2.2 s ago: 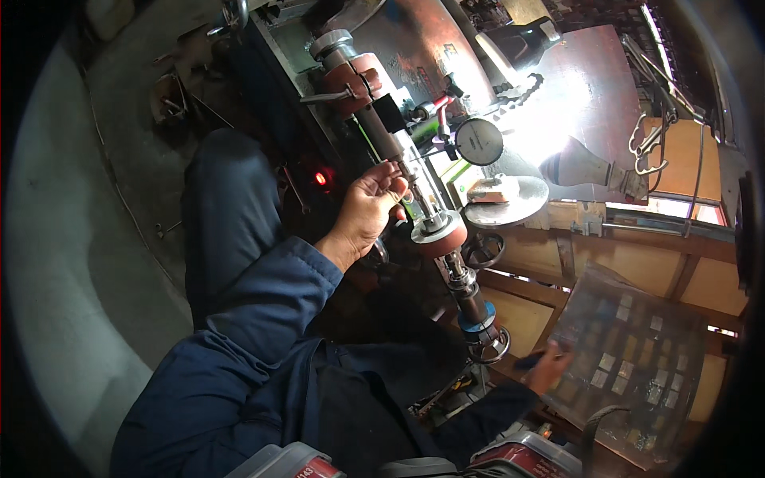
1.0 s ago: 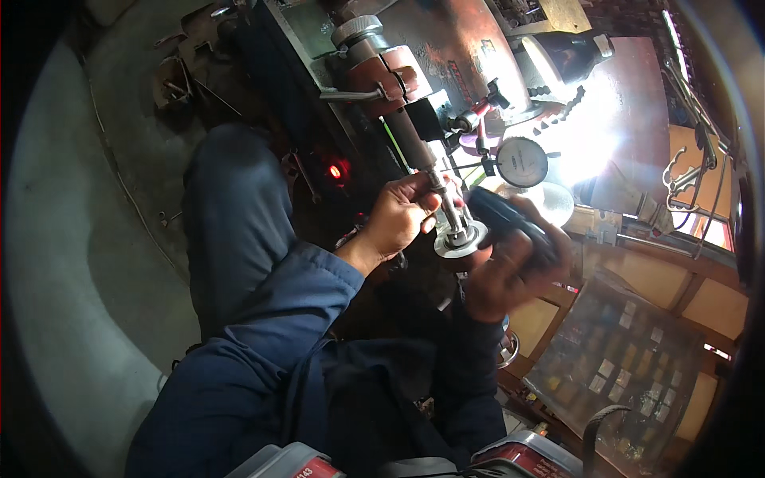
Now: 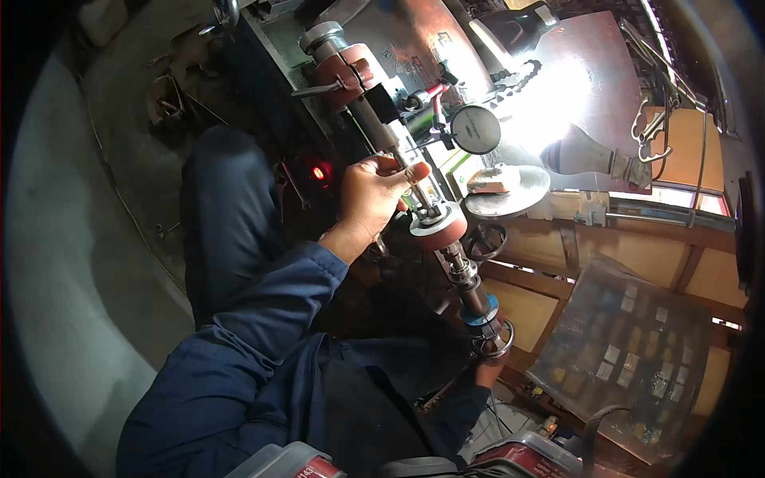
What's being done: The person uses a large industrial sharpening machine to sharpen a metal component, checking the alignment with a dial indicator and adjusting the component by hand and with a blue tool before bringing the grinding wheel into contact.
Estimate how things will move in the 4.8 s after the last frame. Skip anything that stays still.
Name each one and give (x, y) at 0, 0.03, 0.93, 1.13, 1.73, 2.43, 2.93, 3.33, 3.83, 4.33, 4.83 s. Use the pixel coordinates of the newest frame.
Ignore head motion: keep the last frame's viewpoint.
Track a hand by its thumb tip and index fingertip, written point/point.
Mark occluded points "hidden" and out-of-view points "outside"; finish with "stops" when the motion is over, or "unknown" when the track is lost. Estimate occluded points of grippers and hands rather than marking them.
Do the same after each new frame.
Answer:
blue hand tool: hidden hidden (569, 344) hidden hidden hidden (475, 206) (436, 172) (457, 198) (544, 347) hidden
left hand: (424, 163)/(410, 169) (423, 164)/(409, 169) (404, 152)/(400, 164) (403, 155)/(401, 163) (405, 158)/(401, 165) (409, 168)/(409, 177) (392, 158)/(421, 164) (401, 165)/(418, 178) (405, 167)/(421, 173) (413, 174)/(425, 174) (418, 162)/(414, 173)
right hand: (488, 342)/(495, 337) (492, 339)/(498, 335) (508, 332)/(509, 327) (497, 328)/(499, 323) (508, 352)/(498, 353) (561, 345)/(581, 337) (477, 211)/(514, 190) (432, 169)/(459, 148) (432, 180)/(462, 162) (575, 339)/(573, 326) (510, 346)/(513, 342)

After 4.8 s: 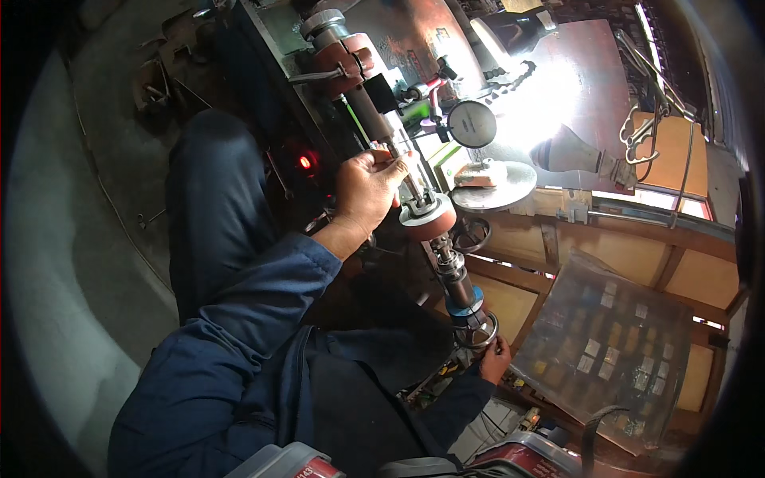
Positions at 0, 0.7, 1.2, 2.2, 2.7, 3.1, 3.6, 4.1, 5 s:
dial indicator with magnetic stand: (471, 123) (471, 123) (471, 123) (471, 123) (469, 119) (444, 105) (513, 357) hidden hidden
cylindrical metal component: (409, 178) (410, 178) (407, 175) (437, 151) stops
small chrome spindle handwheel: (475, 329) (475, 330) (475, 328) (478, 323) (478, 323) (478, 323) (478, 323) (478, 323) (497, 307)
steel spindle carriage with orange collars: (428, 219) (428, 219) (428, 219) (428, 219) (428, 219) (428, 219) (391, 178) (367, 151) (434, 195)
left hand: (410, 155)/(406, 165) (396, 149)/(389, 150) (376, 146)/(374, 148) (362, 18)/outside (409, 106)/(433, 77) (416, 95)/(420, 80) (482, 287)/(482, 250) (370, 40)/(375, 34) (429, 50)/(433, 35)
right hand: (492, 339)/(494, 335) (472, 318)/(474, 315) (478, 348)/(476, 346) (449, 380)/(461, 385) (426, 391)/(434, 393) (492, 336)/(498, 332) (484, 358)/(507, 321) (423, 398)/(423, 404) (504, 301)/(501, 306)

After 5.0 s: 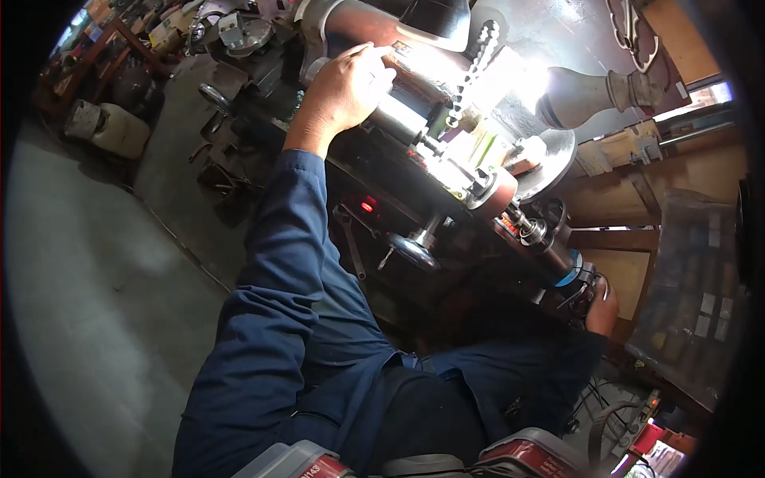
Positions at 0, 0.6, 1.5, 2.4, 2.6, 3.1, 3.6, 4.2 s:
small chrome spindle handwheel: (591, 290) (590, 291) (604, 286) (602, 286) (600, 287) (581, 305) (578, 311) (590, 296)
steel spindle carriage with orange collars: (493, 192) (486, 195) (465, 190) (463, 198) (457, 196) (433, 200) (425, 202) (451, 194)
left hand: (390, 71)/(387, 54) (384, 73)/(382, 50) (375, 68)/(370, 65) (362, 75)/(357, 77) (362, 73)/(356, 75) (364, 72)/(359, 73) (353, 73)/(349, 69) (335, 68)/(339, 48)
right hand: (603, 278)/(603, 283) (587, 309)/(591, 304) (611, 301)/(605, 273) (622, 295)/(609, 266) (616, 290)/(607, 262) (579, 288)/(588, 272) (571, 294)/(584, 278) (589, 299)/(598, 271)

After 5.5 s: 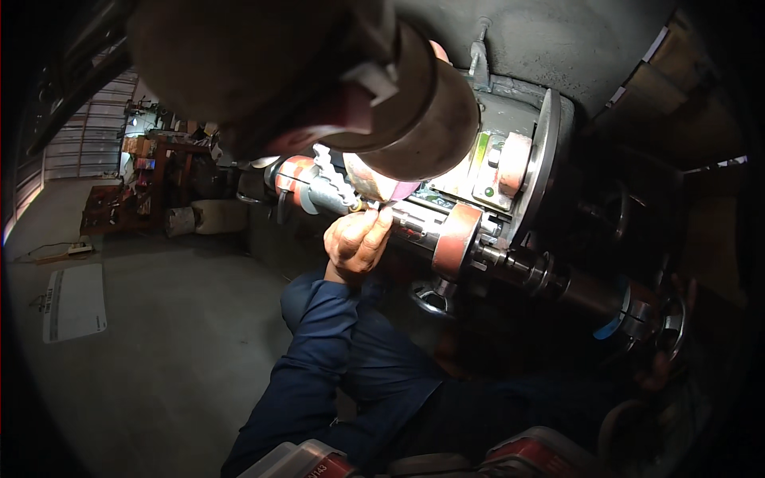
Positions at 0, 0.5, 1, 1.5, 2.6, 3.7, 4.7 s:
steel spindle carriage with orange collars: (457, 240) (451, 247) (453, 241) (433, 245) (417, 246) (421, 240) (429, 241)
left hand: (382, 222)/(390, 215) (382, 217)/(386, 218) (384, 214)/(388, 216) (381, 223)/(379, 215) (379, 220)/(376, 213) (407, 273)/(426, 276) (405, 274)/(424, 274)
right hand: (657, 349)/(679, 313) (648, 365)/(674, 326) (646, 371)/(677, 322) (660, 356)/(689, 279) (674, 330)/(683, 277) (667, 320)/(680, 276) (663, 353)/(685, 276)

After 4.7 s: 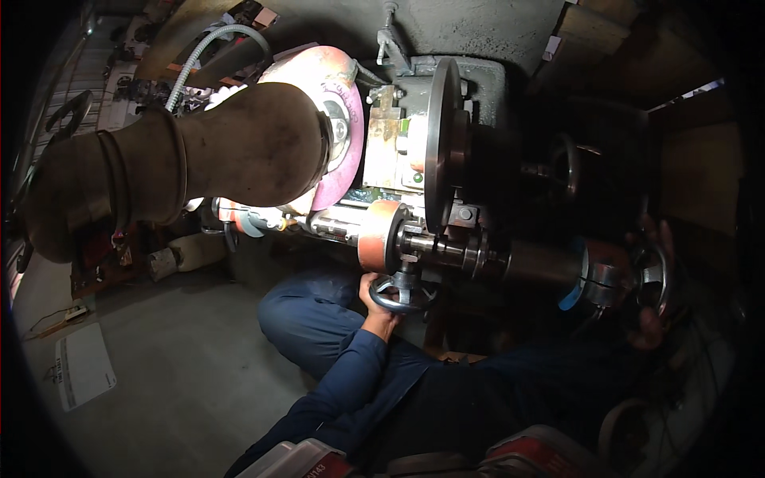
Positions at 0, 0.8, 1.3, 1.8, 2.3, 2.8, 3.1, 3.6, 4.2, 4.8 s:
dial indicator with magnetic stand: hidden hidden hidden hidden hidden hidden (680, 415) (495, 403) (495, 408) (493, 417)
small chrome spindle handwheel: (653, 280) (651, 277) (653, 280) (615, 344) stops
steel spindle carriage with orange collars: (381, 235) (376, 239) (373, 241) (401, 182) (347, 154) (392, 213) (377, 302) stops
left hand: (371, 271)/(391, 268) (400, 287)/(391, 297) (406, 294)/(396, 294) (227, 187)/(223, 178) (231, 173)/(236, 160) (230, 228)/(225, 214) (318, 364)/(317, 361) (485, 399)/(499, 379) (485, 404)/(485, 390) (475, 408)/(477, 389)
right hand: (649, 310)/(662, 219) (648, 313)/(662, 220) (653, 306)/(660, 217) (642, 322)/(671, 296) (652, 397)/(655, 396) (653, 355)/(670, 359) (679, 392)/(695, 403) (477, 409)/(506, 390) (478, 420)/(493, 396) (469, 436)/(487, 413)

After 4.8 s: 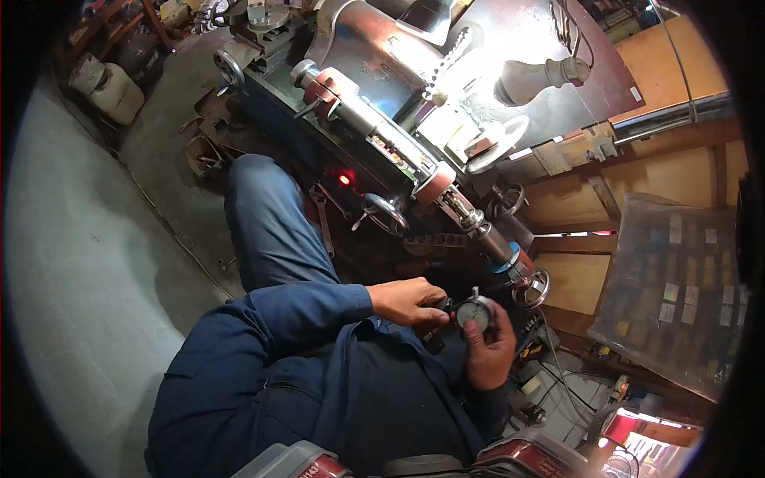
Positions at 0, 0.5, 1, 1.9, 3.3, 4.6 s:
dial indicator with magnetic stand: (472, 315) (509, 149) (435, 84) (442, 84) (447, 126) (436, 124)
left hand: (449, 315)/(432, 312) (405, 174)/(427, 156) (360, 117)/(378, 97) (355, 113)/(371, 97) (430, 89)/(434, 84) (423, 95)/(434, 89)
right hand: (466, 323)/(479, 301) (501, 151)/(510, 129) (425, 92)/(442, 73) (429, 97)/(451, 78) (437, 126)/(453, 115) (432, 130)/(448, 118)

